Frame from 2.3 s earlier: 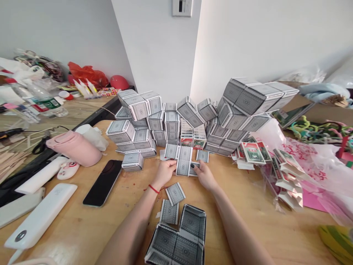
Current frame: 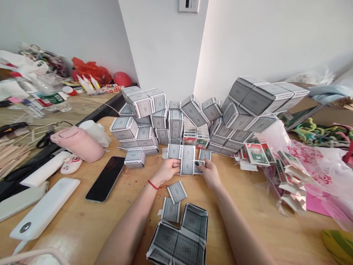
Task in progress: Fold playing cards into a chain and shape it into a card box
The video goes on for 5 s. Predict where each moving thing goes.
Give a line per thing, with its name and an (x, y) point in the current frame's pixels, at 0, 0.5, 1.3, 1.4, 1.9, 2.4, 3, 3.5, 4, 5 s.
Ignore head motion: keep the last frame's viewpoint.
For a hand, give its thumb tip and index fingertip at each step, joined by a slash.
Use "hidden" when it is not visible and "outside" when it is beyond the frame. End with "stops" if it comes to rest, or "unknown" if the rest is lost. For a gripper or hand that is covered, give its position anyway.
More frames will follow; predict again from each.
left hand: (186, 171)/(187, 166) (187, 169)/(188, 166) (181, 162)/(183, 161) (181, 163)/(183, 162) (181, 164)/(184, 164) (182, 163)/(183, 166) (181, 163)/(182, 166) (182, 164)/(184, 163) (183, 168)/(186, 164) (186, 165)/(187, 165)

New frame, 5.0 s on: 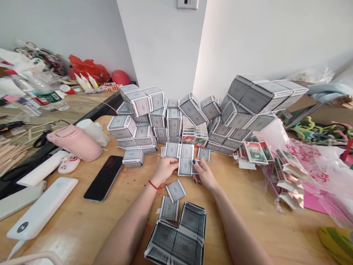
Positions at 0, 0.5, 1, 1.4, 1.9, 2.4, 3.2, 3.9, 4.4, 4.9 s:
chain of folded playing cards: (184, 158) (184, 157) (184, 158) (184, 155) (179, 154) (180, 155) (178, 175) (185, 181) stops
left hand: (184, 164)/(186, 164) (182, 167)/(186, 165) (185, 169)/(185, 170) (190, 174)/(190, 172) (184, 167)/(187, 169) (189, 174)/(193, 172) (180, 158)/(184, 161) (186, 166)/(183, 169) (186, 166)/(184, 163) (186, 165)/(185, 162)
right hand: (193, 162)/(194, 165) (191, 163)/(196, 164) (191, 164)/(195, 165) (193, 162)/(194, 159) (195, 170)/(190, 155) (194, 163)/(191, 166) (191, 166)/(191, 167) (192, 164)/(193, 165) (194, 161)/(191, 165) (191, 165)/(189, 167)

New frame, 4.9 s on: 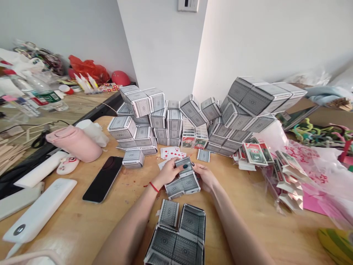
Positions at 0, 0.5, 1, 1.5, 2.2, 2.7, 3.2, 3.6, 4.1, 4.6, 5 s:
chain of folded playing cards: (183, 181) (182, 183) (182, 185) (193, 176) (197, 172) (193, 172) (195, 177) (195, 178) (198, 179) (197, 179) (196, 177)
colorful face playing card: hidden hidden hidden hidden hidden (172, 156) (180, 162) (180, 163) (182, 163) stops
left hand: (187, 166)/(185, 164) (183, 162)/(187, 161) (189, 170)/(190, 165) (172, 153)/(177, 156) (179, 165)/(172, 162) (169, 156)/(171, 154) (177, 159)/(177, 155) (177, 159)/(177, 155) (179, 160)/(179, 155) (179, 160)/(180, 155) (180, 161)/(183, 157)
right hand: (191, 166)/(190, 168) (191, 168)/(189, 168) (189, 164)/(193, 171) (200, 160)/(198, 161) (206, 157)/(205, 159) (204, 158)/(203, 160) (201, 158)/(197, 160) stops

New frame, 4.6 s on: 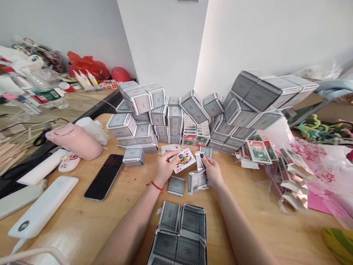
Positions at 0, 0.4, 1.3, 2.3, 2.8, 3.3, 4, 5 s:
chain of folded playing cards: (199, 177) (197, 175) (194, 176) (195, 177) (194, 179) (193, 179) (192, 179) (191, 177)
colorful face playing card: (184, 161) (184, 161) (181, 167) (182, 168) (181, 170) (181, 170) (181, 171) (182, 166)
left hand: (180, 158)/(181, 153) (181, 159)/(184, 155) (182, 162)/(184, 160) (183, 164)/(186, 160) (184, 165)/(186, 163) (184, 164)/(179, 160) (184, 164)/(177, 162) (184, 161)/(183, 164)
right hand: (202, 156)/(199, 160) (202, 155)/(199, 160) (201, 157)/(199, 162) (200, 158)/(199, 163) (199, 159)/(198, 164) (198, 159)/(197, 164) stops

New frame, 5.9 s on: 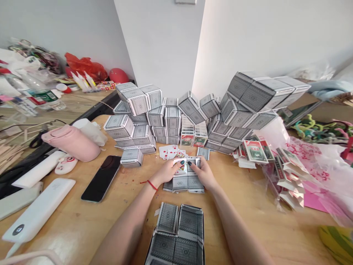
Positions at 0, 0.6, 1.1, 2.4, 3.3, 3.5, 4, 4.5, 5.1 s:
left hand: (184, 164)/(188, 163) (184, 166)/(188, 165) (185, 167)/(187, 169) (184, 172)/(181, 176) (186, 171)/(179, 175) (184, 171)/(179, 173) (183, 170)/(182, 171) (182, 169)/(185, 168) (183, 169)/(180, 170)

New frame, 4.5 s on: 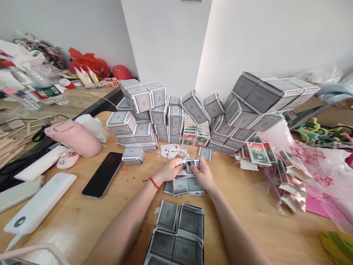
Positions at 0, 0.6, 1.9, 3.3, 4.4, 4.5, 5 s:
left hand: (183, 168)/(186, 167) (185, 169)/(181, 169) (181, 165)/(184, 162) (180, 165)/(177, 166) (184, 165)/(179, 165) (184, 166)/(180, 162) (181, 166)/(180, 165)

